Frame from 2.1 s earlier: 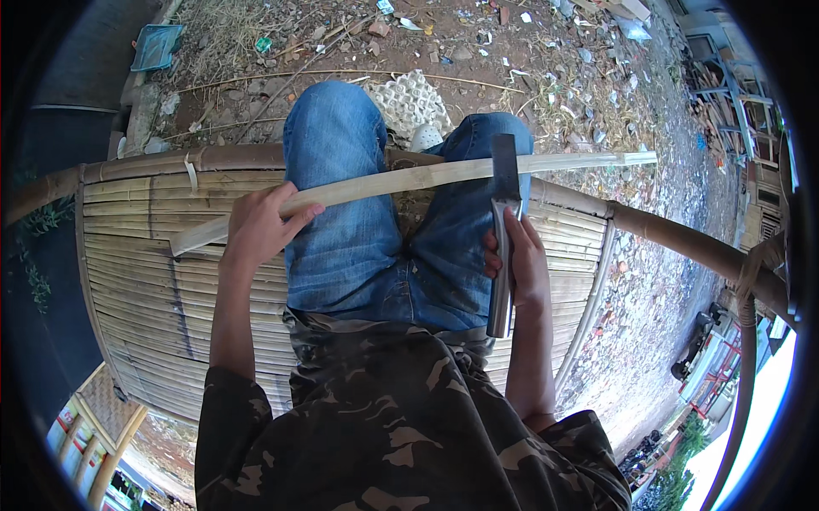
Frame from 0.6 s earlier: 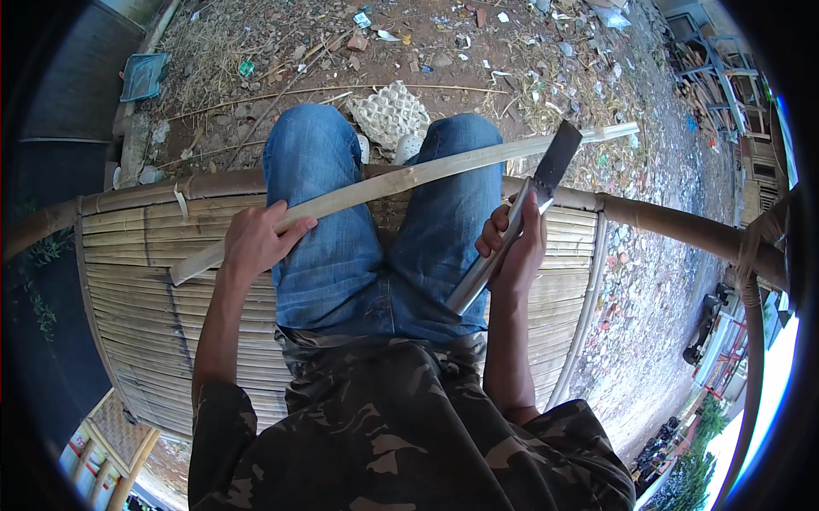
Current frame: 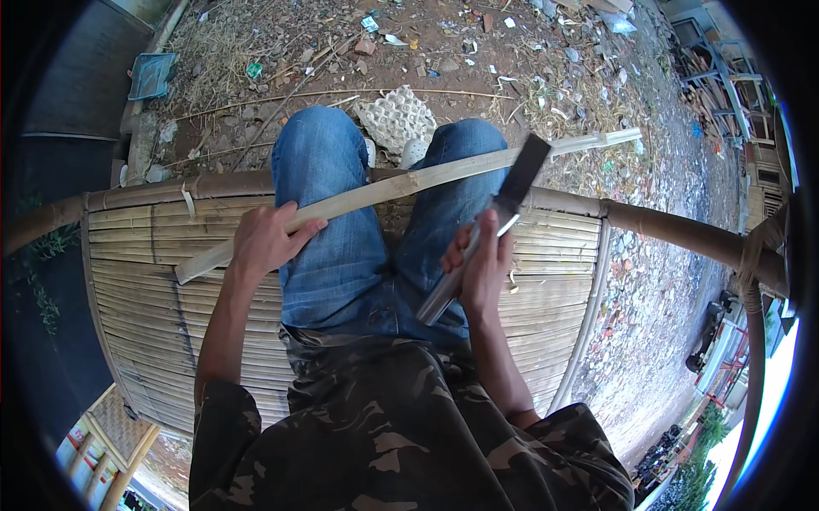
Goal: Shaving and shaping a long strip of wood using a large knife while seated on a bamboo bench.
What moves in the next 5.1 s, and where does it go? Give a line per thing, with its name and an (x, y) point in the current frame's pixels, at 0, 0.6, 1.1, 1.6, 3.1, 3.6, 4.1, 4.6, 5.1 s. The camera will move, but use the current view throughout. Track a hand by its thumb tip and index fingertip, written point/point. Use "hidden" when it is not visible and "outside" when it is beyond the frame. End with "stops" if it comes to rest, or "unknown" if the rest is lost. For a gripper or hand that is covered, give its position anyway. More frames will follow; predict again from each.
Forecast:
long bamboo strip: (409, 183) (408, 184) (410, 183) (407, 183) (401, 184) (400, 183) (396, 186) stops
large knife with metal handle: (493, 224) (422, 239) (469, 221) (493, 221) (485, 213) (475, 212) (465, 220) (451, 222) (448, 222)
right hand: (456, 213)/(446, 223) (436, 221)/(431, 233) (446, 218)/(440, 231) (457, 215)/(449, 231) (473, 211)/(459, 223) (473, 207)/(460, 218) (472, 208)/(456, 226) (458, 214)/(448, 232) (455, 210)/(444, 228)

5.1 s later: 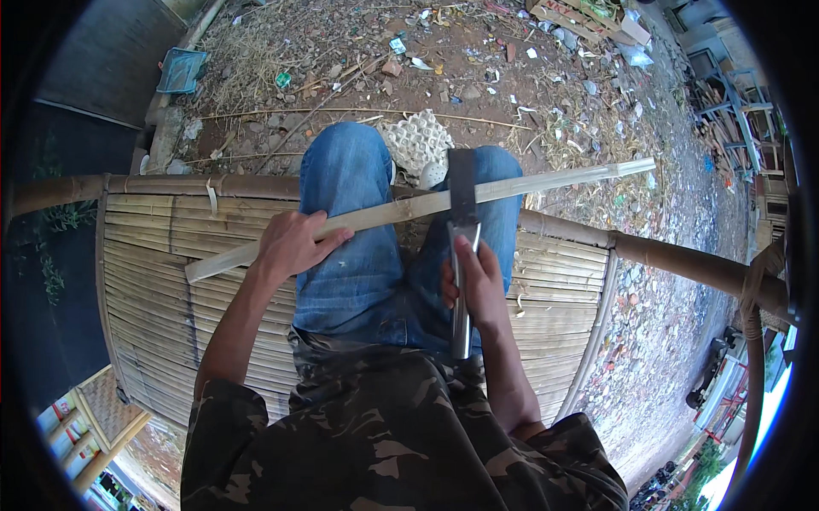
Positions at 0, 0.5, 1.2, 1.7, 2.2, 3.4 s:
large knife with metal handle: (465, 243) (470, 243) (448, 253) (440, 256) (558, 233) (519, 233)
right hand: (473, 231)/(460, 248) (476, 236)/(463, 252) (454, 242)/(450, 265) (442, 244)/(441, 267) (567, 224)/(547, 232) (499, 232)/(486, 242)

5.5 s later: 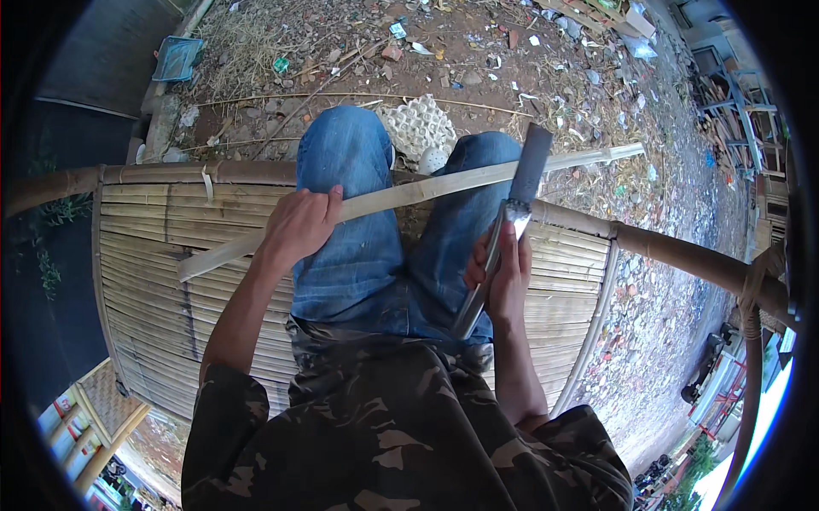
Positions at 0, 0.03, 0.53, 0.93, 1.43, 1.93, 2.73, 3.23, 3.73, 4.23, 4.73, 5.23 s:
long bamboo strip: (417, 192) (418, 197) (414, 198) (413, 201) (413, 199) (412, 196) (419, 192) (449, 185) (415, 198) (409, 209) (430, 220) (428, 218)
large knife with metal handle: (509, 225) (507, 233) (511, 233) (450, 251) (429, 269) (451, 253) (467, 257) (503, 265) (499, 228) (502, 224) (467, 245) (465, 249)
left hand: (339, 191)/(321, 225) (340, 192)/(321, 226) (338, 193)/(316, 228) (336, 193)/(316, 227) (339, 193)/(318, 226) (338, 193)/(316, 227) (341, 196)/(320, 222) (402, 210)/(395, 192) (386, 220)/(377, 205) (373, 243)/(364, 221) (402, 257)/(387, 247) (405, 252)/(388, 245)
right hand: (470, 229)/(462, 248) (470, 230)/(462, 248) (481, 234)/(470, 250) (458, 240)/(455, 259) (439, 262)/(444, 278) (466, 243)/(458, 255) (462, 259)/(458, 267) (502, 257)/(491, 261) (505, 212)/(491, 227) (500, 225)/(495, 218) (463, 265)/(474, 228) (460, 275)/(466, 236)

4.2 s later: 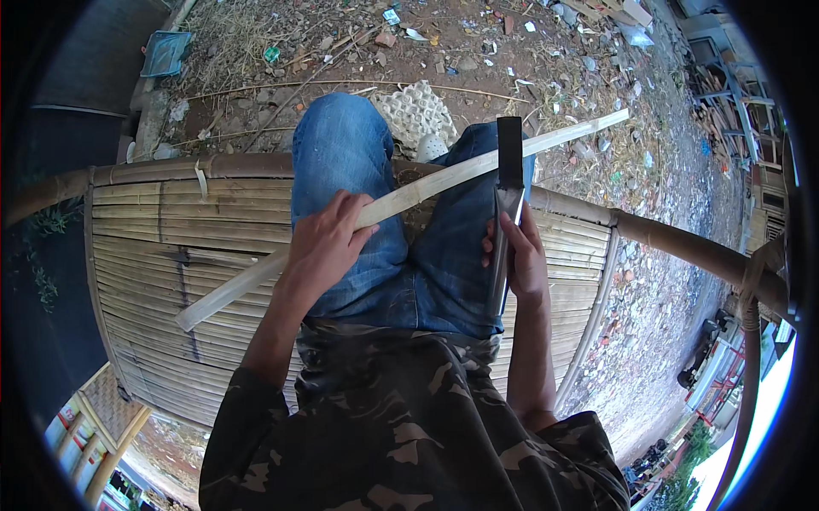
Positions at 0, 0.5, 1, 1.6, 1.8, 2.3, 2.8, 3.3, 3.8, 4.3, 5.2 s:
long bamboo strip: (412, 194) (434, 205) (431, 203) (435, 204) (435, 203) (414, 170) (431, 187) (446, 157) (444, 158) stops
large knife with metal handle: (507, 208) (472, 230) (470, 234) (457, 254) (455, 244) (516, 216) (568, 223) (577, 218) (460, 214) (538, 203) (450, 217)
left hand: (376, 230)/(366, 207) (406, 244)/(390, 233) (409, 239)/(390, 231) (408, 243)/(392, 235) (409, 244)/(392, 234) (316, 211)/(308, 188) (333, 201)/(338, 175) (350, 174)/(354, 151) (352, 176)/(357, 156) (354, 178)/(358, 157) (361, 180)/(362, 158)
right hand: (506, 210)/(499, 202) (469, 250)/(478, 212) (466, 260)/(471, 221) (464, 262)/(464, 225) (462, 260)/(464, 223) (506, 218)/(500, 215) (574, 216)/(561, 213) (573, 214)/(555, 208) (475, 216)/(466, 221) (512, 206)/(494, 210) (459, 219)/(449, 228)

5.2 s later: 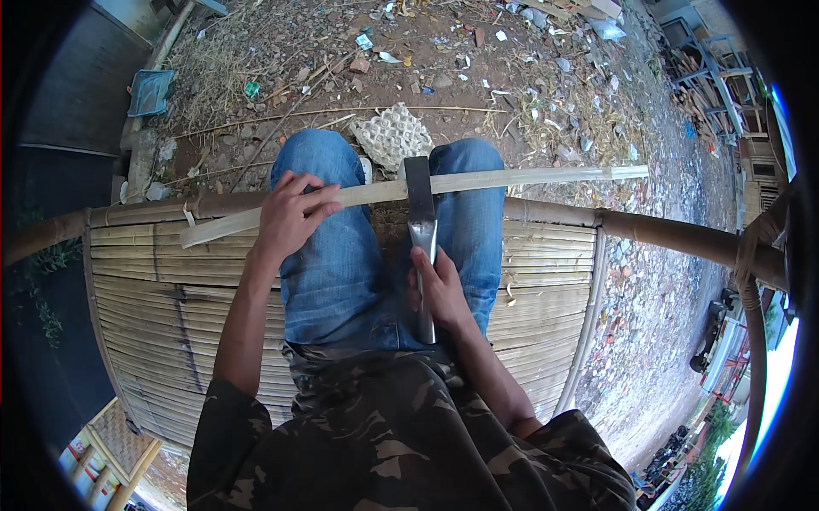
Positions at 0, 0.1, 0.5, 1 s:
large knife with metal handle: (424, 239) (457, 229) (447, 230) (491, 226)
right hand: (432, 240)/(424, 249) (458, 230)/(446, 239) (439, 239)/(430, 248) (453, 231)/(442, 238)

